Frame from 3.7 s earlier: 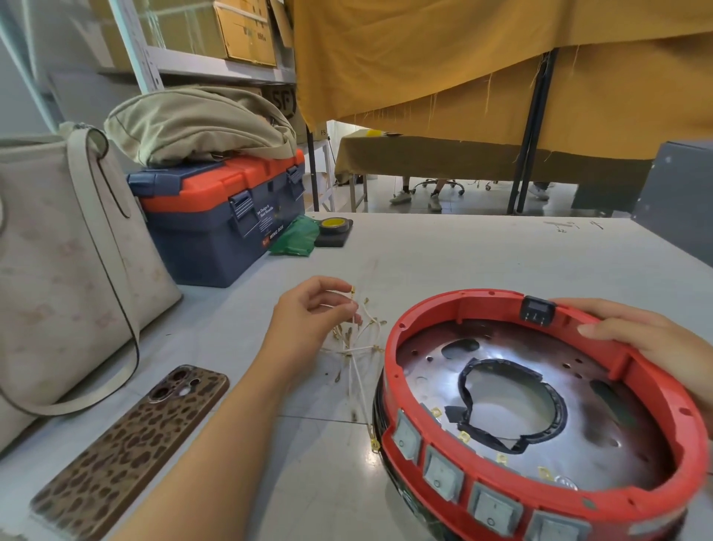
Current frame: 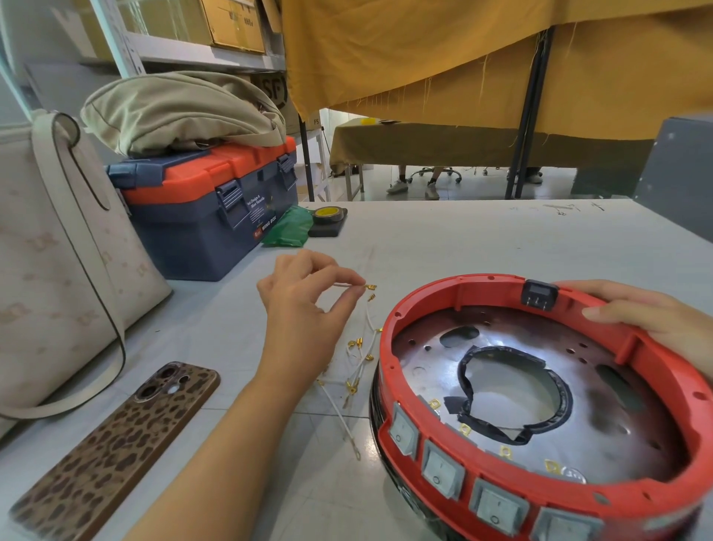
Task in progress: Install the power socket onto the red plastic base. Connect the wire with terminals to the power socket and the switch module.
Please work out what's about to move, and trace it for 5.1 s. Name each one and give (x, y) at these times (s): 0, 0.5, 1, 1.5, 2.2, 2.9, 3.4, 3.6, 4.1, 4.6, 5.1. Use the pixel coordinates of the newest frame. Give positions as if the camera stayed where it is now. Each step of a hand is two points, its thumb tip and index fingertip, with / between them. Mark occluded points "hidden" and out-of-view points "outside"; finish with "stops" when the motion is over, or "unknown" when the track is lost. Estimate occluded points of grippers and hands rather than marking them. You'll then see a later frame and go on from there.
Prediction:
round red plastic base with switches: (537, 399) (537, 399) (532, 403) (525, 411) (508, 431) (504, 424) (503, 427) (504, 428) (502, 428) stops
short white wire with brass terminals: hidden hidden hidden (364, 293) (522, 337) (561, 332) (573, 334) (573, 338) (575, 342) (582, 342) (554, 367)

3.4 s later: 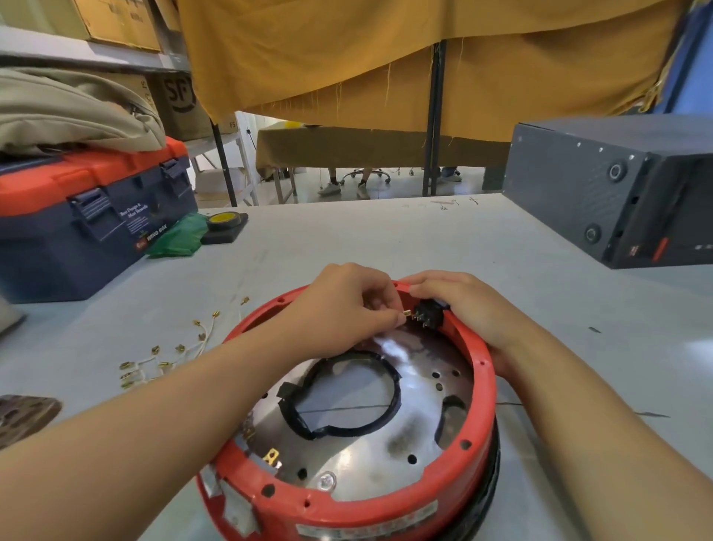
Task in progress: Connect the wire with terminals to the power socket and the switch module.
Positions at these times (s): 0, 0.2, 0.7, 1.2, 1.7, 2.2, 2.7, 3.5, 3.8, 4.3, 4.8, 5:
round red plastic base with switches: (351, 407) (352, 409) (350, 408) (346, 407) (346, 406) (345, 406) (345, 407) (350, 408) (353, 403) (383, 399) (385, 394) (388, 394)
short white wire with brass terminals: (402, 315) (404, 318) (404, 322) (407, 321) (388, 346) (383, 343) (408, 319) (388, 342) (399, 337) stops
left hand: (403, 314)/(403, 318) (403, 317)/(403, 320) (404, 320)/(401, 325) (404, 319)/(403, 328) (406, 325)/(406, 326) (403, 321)/(403, 333) (400, 317)/(402, 331) (411, 315)/(407, 320) (352, 281)/(357, 285) (224, 333)/(238, 328) (219, 326)/(225, 325) (229, 346)/(230, 335)
right hand: (409, 295)/(387, 294) (410, 294)/(389, 294) (410, 294)/(390, 295) (412, 295)/(389, 294) (410, 295)/(388, 295) (410, 293)/(389, 294) (407, 294)/(387, 294) (404, 298)/(386, 292) (404, 296)/(383, 280) stops

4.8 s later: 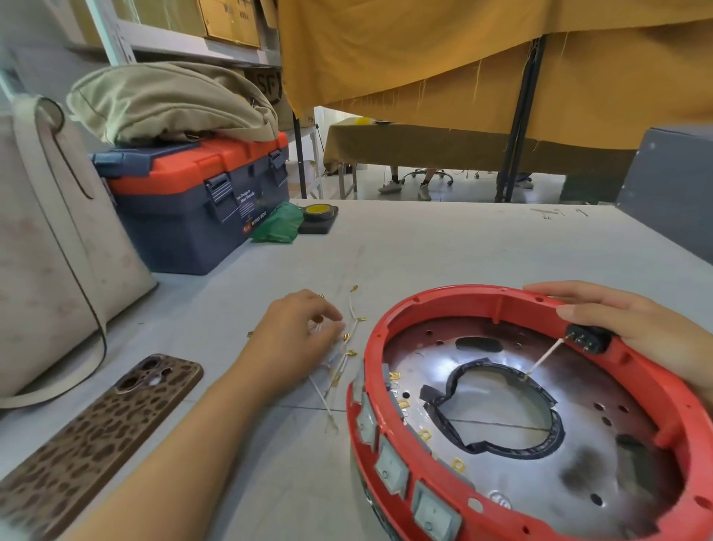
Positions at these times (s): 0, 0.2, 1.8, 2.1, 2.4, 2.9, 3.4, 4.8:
white wire with spade terminals: hidden hidden (339, 358) (339, 358) (339, 343) (338, 311) (345, 312) (337, 365)
left hand: (341, 317)/(344, 317) (348, 338)/(347, 327) unknown

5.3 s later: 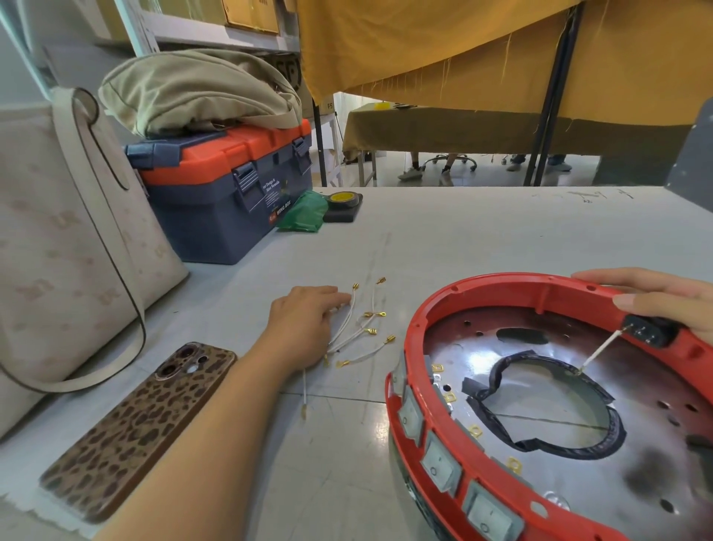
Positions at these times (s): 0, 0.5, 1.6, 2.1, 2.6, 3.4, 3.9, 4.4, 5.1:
round red plastic base with switches: (566, 411) hidden hidden hidden (531, 411) (504, 415) (497, 414) stops
white wire with ring terminal: (343, 318) hidden hidden hidden (395, 310) (552, 350) (532, 381) (529, 386) (516, 395)

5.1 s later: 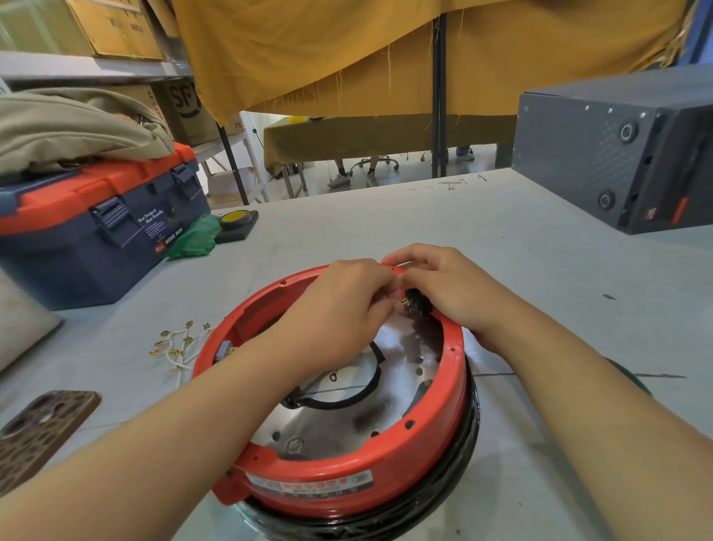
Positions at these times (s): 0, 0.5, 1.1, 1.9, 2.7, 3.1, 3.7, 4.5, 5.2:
round red plastic base with switches: (334, 390) (334, 390) (334, 391) (334, 390) (342, 384) (368, 379) (380, 370) stops
white wire with ring terminal: (338, 368) (344, 364) (333, 374) hidden (362, 331) stops
long white wire with brass terminals: hidden hidden hidden hidden hidden hidden (229, 320) (210, 292) (210, 287)
left hand: (391, 297)/(393, 306) (383, 307)/(399, 306) (386, 299)/(395, 303) (389, 295)/(396, 300) (279, 266)/(291, 259) (207, 310)/(223, 303) (218, 321)/(241, 310) (192, 306)/(209, 290) (193, 298)/(211, 286)
right hand: (399, 275)/(377, 267) (396, 271)/(407, 280) (395, 267)/(411, 283) (400, 269)/(412, 283) (403, 279)/(374, 264) (406, 282)/(382, 267) (404, 283)/(386, 259) stops

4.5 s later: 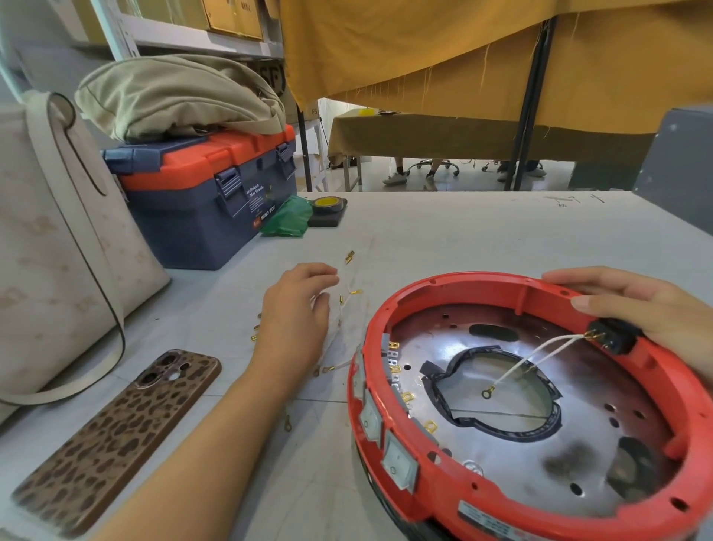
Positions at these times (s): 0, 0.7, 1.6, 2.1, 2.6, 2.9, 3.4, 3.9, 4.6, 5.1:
long white wire with brass terminals: (334, 279) (337, 275) (334, 248) (345, 258) (343, 294) (340, 295) (334, 300) (333, 314) (333, 324) (310, 335)
left hand: (317, 291)/(333, 277) (320, 283)/(337, 273) (311, 282)/(340, 242) (304, 282)/(339, 261) (358, 284)/(337, 301) (344, 280)/(354, 275) (345, 282)/(359, 287) (346, 288)/(364, 286) (355, 295)/(371, 292) (295, 300)/(308, 299)

